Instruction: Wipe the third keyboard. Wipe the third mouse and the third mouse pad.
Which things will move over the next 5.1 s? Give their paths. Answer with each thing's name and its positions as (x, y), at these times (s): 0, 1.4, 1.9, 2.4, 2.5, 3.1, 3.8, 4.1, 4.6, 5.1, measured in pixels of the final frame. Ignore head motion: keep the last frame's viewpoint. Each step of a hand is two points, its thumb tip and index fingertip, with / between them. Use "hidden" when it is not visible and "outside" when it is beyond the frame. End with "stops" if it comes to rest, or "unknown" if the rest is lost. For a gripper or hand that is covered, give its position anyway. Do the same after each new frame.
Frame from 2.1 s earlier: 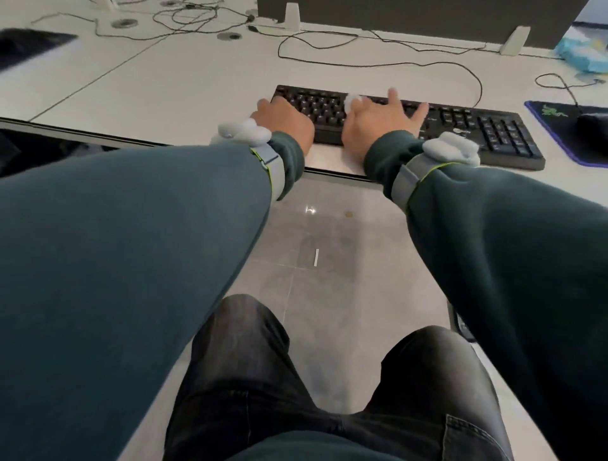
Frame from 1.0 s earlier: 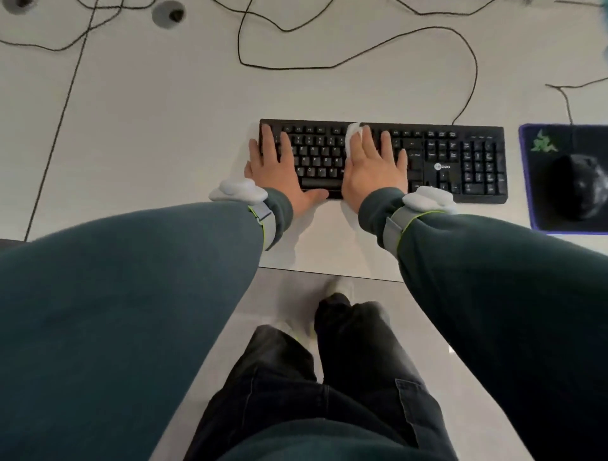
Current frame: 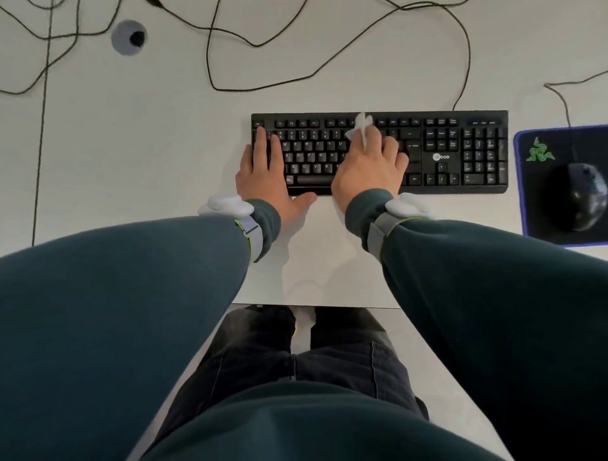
white wipe: (360, 126) (180, 202) outside outside outside outside outside outside outside outside
left hand: (312, 193)/(271, 136) (182, 205)/(184, 171) outside outside outside outside outside outside outside outside
right hand: (351, 166)/(356, 134) (171, 192)/(177, 194) outside outside outside outside outside outside outside outside

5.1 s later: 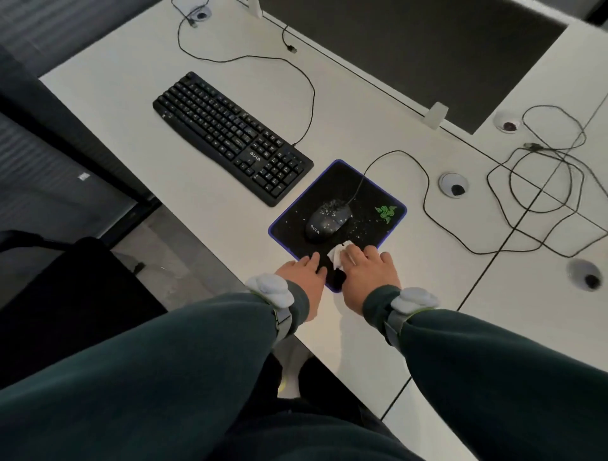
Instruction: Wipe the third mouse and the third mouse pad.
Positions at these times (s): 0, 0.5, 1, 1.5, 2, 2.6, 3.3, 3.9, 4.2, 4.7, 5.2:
white wipe: (337, 255) (339, 253) (355, 238) (350, 250) (343, 250) (345, 245) (348, 237) (341, 236) (351, 208) (344, 192) (317, 189)
black wired mouse: (329, 220) (329, 220) (329, 220) (329, 220) (329, 220) (329, 220) (329, 220) (334, 214) (331, 200) (317, 180) (299, 170)
left hand: (307, 298)/(319, 265) (319, 287)/(328, 260) (315, 285)/(313, 277) (320, 280)/(313, 279) (312, 278)/(311, 273) (313, 281)/(317, 283) (313, 240)/(301, 225) (329, 236)/(307, 219) (327, 220)/(307, 206) (312, 202)/(297, 192) (292, 188)/(284, 179)
right hand: (348, 278)/(345, 253) (335, 288)/(331, 254) (355, 261)/(357, 233) (344, 278)/(348, 255) (344, 276)/(344, 253) (343, 271)/(346, 243) (353, 259)/(351, 234) (345, 258)/(342, 233) (347, 232)/(351, 208) (335, 212)/(344, 192) (308, 207)/(321, 189)

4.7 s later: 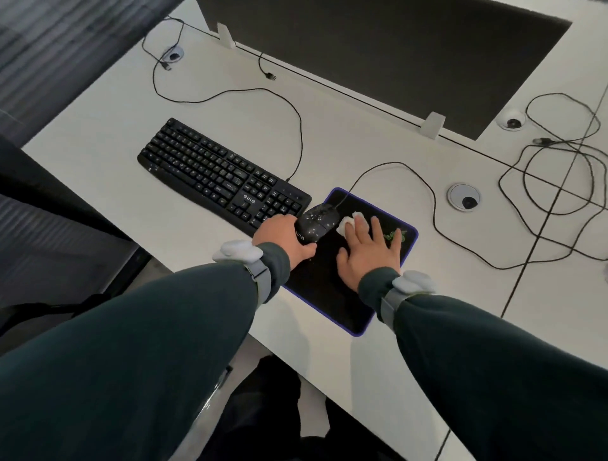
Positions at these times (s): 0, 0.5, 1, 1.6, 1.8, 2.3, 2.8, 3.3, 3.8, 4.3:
white wipe: (349, 224) (319, 226) (310, 248) (315, 277) (344, 289) (327, 269) (348, 236) (337, 240) (354, 247) (354, 245)
black wired mouse: (318, 221) (299, 213) (293, 222) (320, 239) (323, 239) (323, 231) (340, 253) stops
left hand: (316, 243)/(299, 234) (293, 232)/(282, 222) (285, 241)/(277, 227) (310, 259)/(301, 239) (313, 259)/(302, 237) (317, 252)/(303, 236) (339, 272)/(324, 249) stops
right hand: (342, 249)/(348, 223) (313, 248)/(323, 223) (299, 273)/(314, 247) (304, 308)/(321, 279) (331, 319)/(348, 293) (321, 300)/(329, 272) (357, 262)/(350, 236) (344, 274)/(335, 235) (356, 252)/(354, 248) (364, 250)/(359, 250)

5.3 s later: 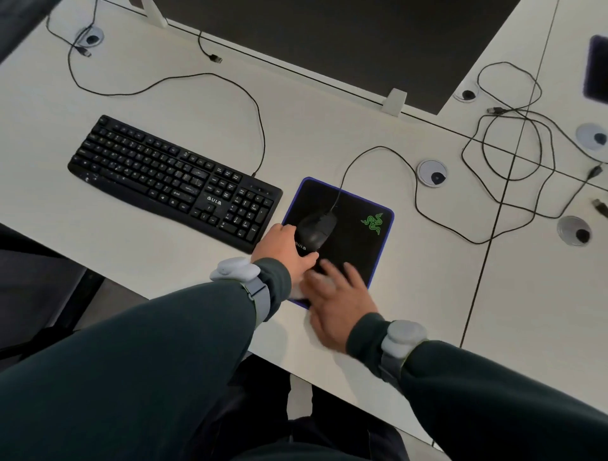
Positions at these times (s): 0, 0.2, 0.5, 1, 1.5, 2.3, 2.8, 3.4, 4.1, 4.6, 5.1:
white wipe: (302, 288) (335, 253) (329, 237) (315, 273) (329, 268) (349, 218) (357, 239) (289, 247) (341, 285) (356, 258) (352, 241)
black wired mouse: (315, 231) (319, 237) (315, 247) (324, 245) (327, 243) (338, 241) (333, 234) (334, 238) (334, 238) (337, 234) (338, 233)
left hand: (317, 251)/(296, 235) (318, 260)/(296, 235) (311, 270)/(295, 234) (277, 268)/(283, 240) (316, 260)/(310, 231) (333, 266)/(321, 242) (337, 258)/(320, 228) (264, 269)/(269, 265) (270, 269)/(275, 263) (339, 254)/(316, 217) (344, 257)/(322, 229)
right hand: (316, 311)/(312, 287) (345, 271)/(343, 257) (333, 241)/(326, 228) (320, 294)/(309, 282) (336, 279)/(328, 278) (353, 221)/(346, 215) (361, 265)/(356, 261) (290, 300)/(292, 264) (345, 310)/(341, 307) (359, 258)/(358, 255) (362, 233)/(353, 233)

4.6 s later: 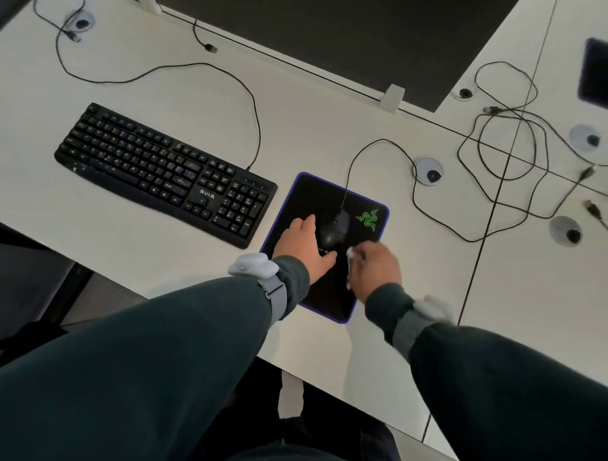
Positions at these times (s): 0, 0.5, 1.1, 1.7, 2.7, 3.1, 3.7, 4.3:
white wipe: (351, 255) (346, 237) (348, 211) (317, 221) (318, 230) (327, 227) (319, 219) (338, 250)
black wired mouse: (332, 230) (333, 229) (302, 231) (316, 241) (332, 226) (325, 239) (321, 238) (327, 234)
left hand: (334, 250)/(311, 213) (339, 254)/(317, 225) (309, 253)/(285, 224) (315, 256)/(300, 242) (314, 255)/(306, 220) (325, 259)/(313, 221) (322, 255)/(310, 241) (331, 260)/(306, 237)
right hand: (353, 254)/(352, 251) (356, 230)/(348, 230) (350, 243)/(343, 230) (320, 238)/(311, 235) (321, 252)/(316, 253) (334, 228)/(329, 225) (323, 237)/(316, 238) (343, 249)/(342, 247)

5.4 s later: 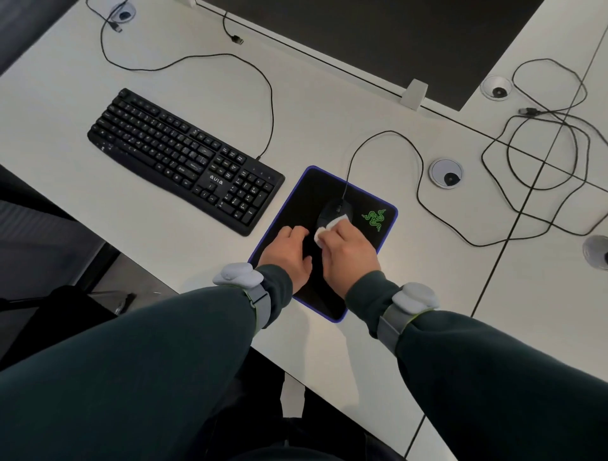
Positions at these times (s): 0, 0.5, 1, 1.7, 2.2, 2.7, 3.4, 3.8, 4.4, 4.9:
white wipe: (329, 227) (339, 249) (340, 263) (221, 187) (231, 183) (228, 183) (230, 177) (237, 177) (221, 189) (256, 169)
black wired mouse: (333, 219) (332, 223) (322, 234) stops
left hand: (310, 256)/(305, 231) (338, 251)/(316, 202) (326, 258)/(305, 214) (170, 216)/(184, 205) (169, 211)/(184, 203) (201, 222)/(206, 214) (253, 266)/(192, 213) (253, 267)/(193, 212) (253, 258)/(191, 214) (255, 262)/(192, 214)
right hand: (327, 250)/(323, 244) (343, 254)/(342, 256) (342, 293)/(337, 286) (224, 186)/(226, 188) (234, 181)/(240, 183) (234, 184)/(235, 186) (238, 183)/(239, 181) (246, 183)/(242, 172) (236, 190)/(226, 185) (259, 185)/(266, 171)

